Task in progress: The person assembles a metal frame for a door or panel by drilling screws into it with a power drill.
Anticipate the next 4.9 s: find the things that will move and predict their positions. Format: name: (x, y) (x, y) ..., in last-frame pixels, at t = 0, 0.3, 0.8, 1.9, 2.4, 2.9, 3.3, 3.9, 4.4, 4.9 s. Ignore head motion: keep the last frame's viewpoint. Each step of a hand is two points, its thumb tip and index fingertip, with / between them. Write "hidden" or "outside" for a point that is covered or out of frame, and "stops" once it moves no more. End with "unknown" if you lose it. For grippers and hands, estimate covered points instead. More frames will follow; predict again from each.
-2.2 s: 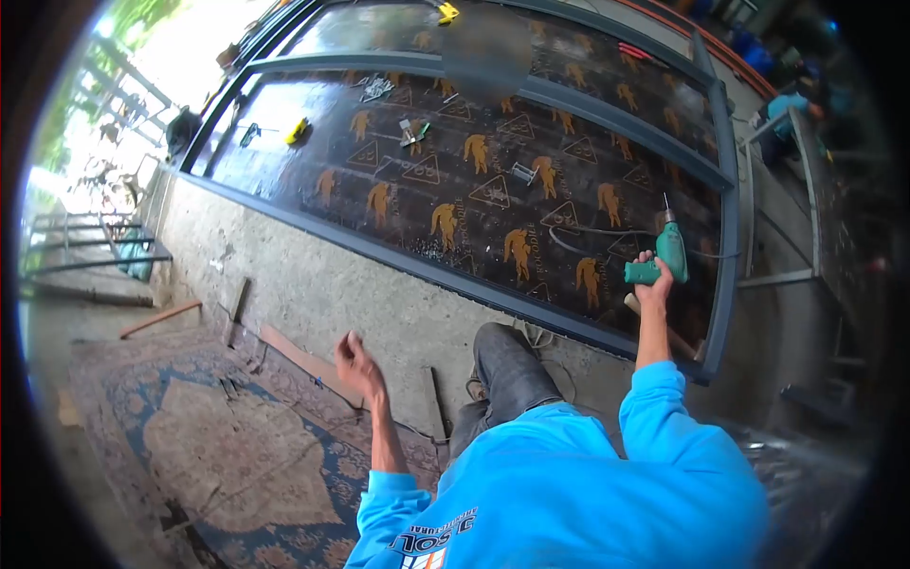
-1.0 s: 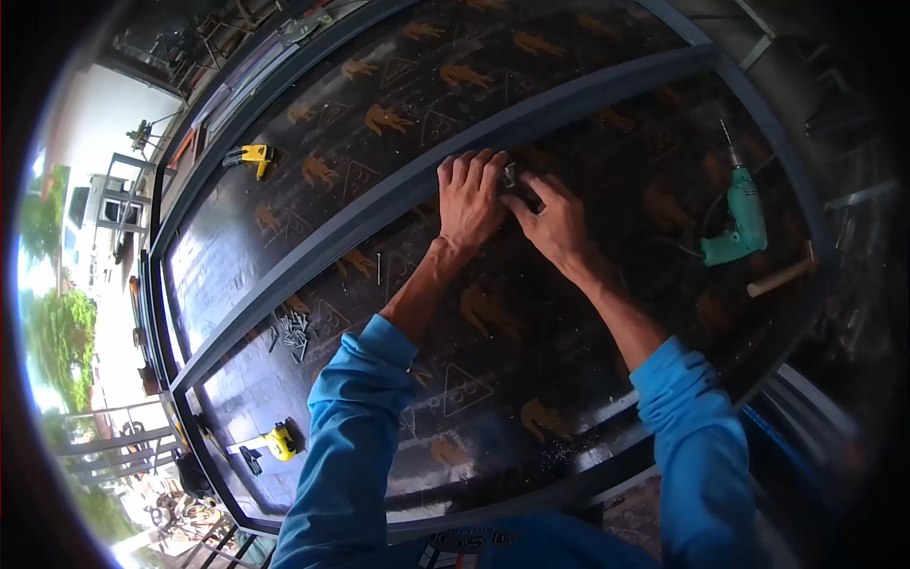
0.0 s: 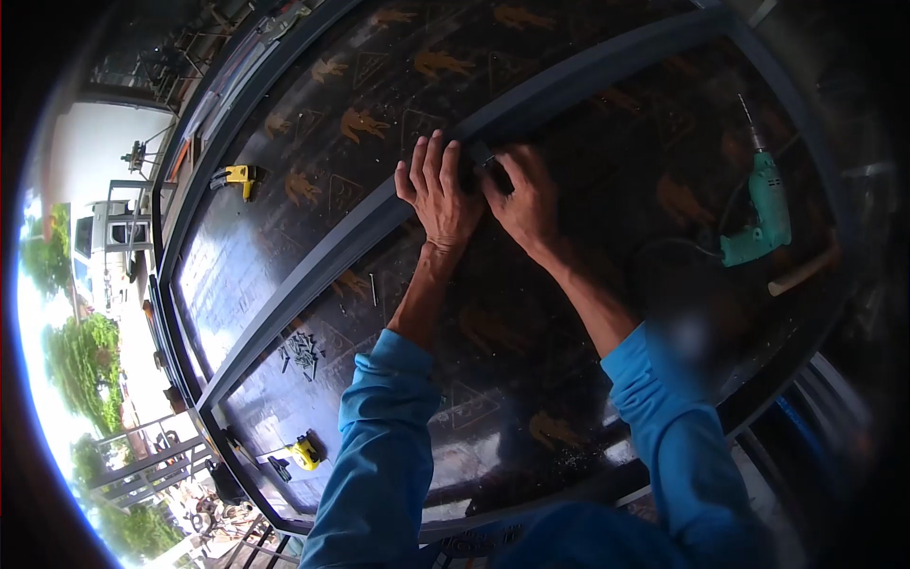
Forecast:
green power drill: (769, 203) (769, 203) (769, 203) (769, 200) (772, 196) (641, 310) (578, 291) (563, 284) (564, 286) (539, 291)
right hand: (485, 172)/(492, 154) (480, 165)/(486, 150) (478, 166)/(484, 150) (763, 231)/(767, 237) (782, 223)/(767, 206) (632, 377)/(625, 317) (567, 350)/(557, 302) (553, 346)/(542, 300) (552, 348)/(542, 301) (522, 349)/(516, 303)

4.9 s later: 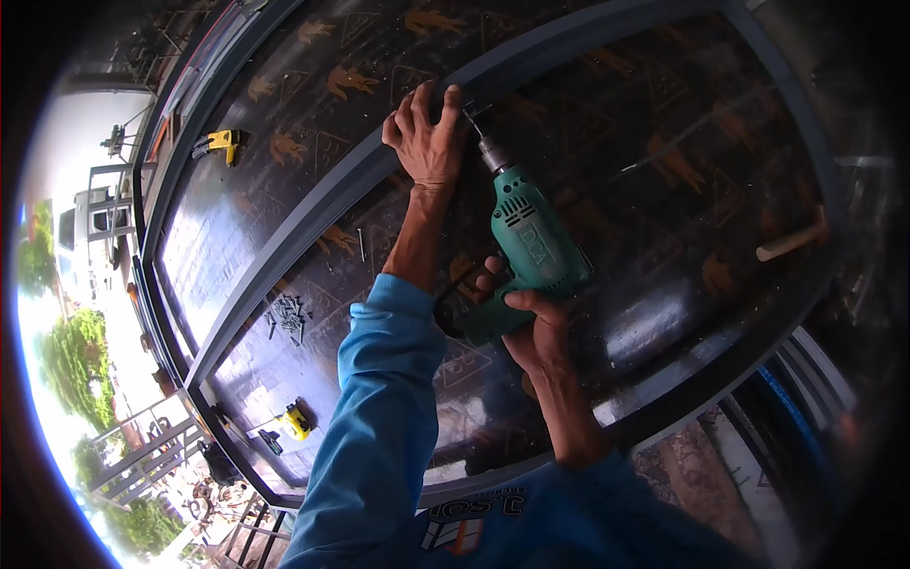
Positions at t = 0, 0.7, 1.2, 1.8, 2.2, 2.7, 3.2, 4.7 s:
green power drill: (533, 239) (528, 223) (524, 222) (530, 223) (562, 244) (556, 234) (558, 230) (539, 218)
right hand: (518, 296)/(510, 251) (506, 282)/(501, 245) (504, 281)/(501, 243) (512, 281)/(504, 238) (547, 301)/(537, 253) (544, 288)/(534, 244) (546, 284)/(536, 242) (529, 266)/(516, 235)

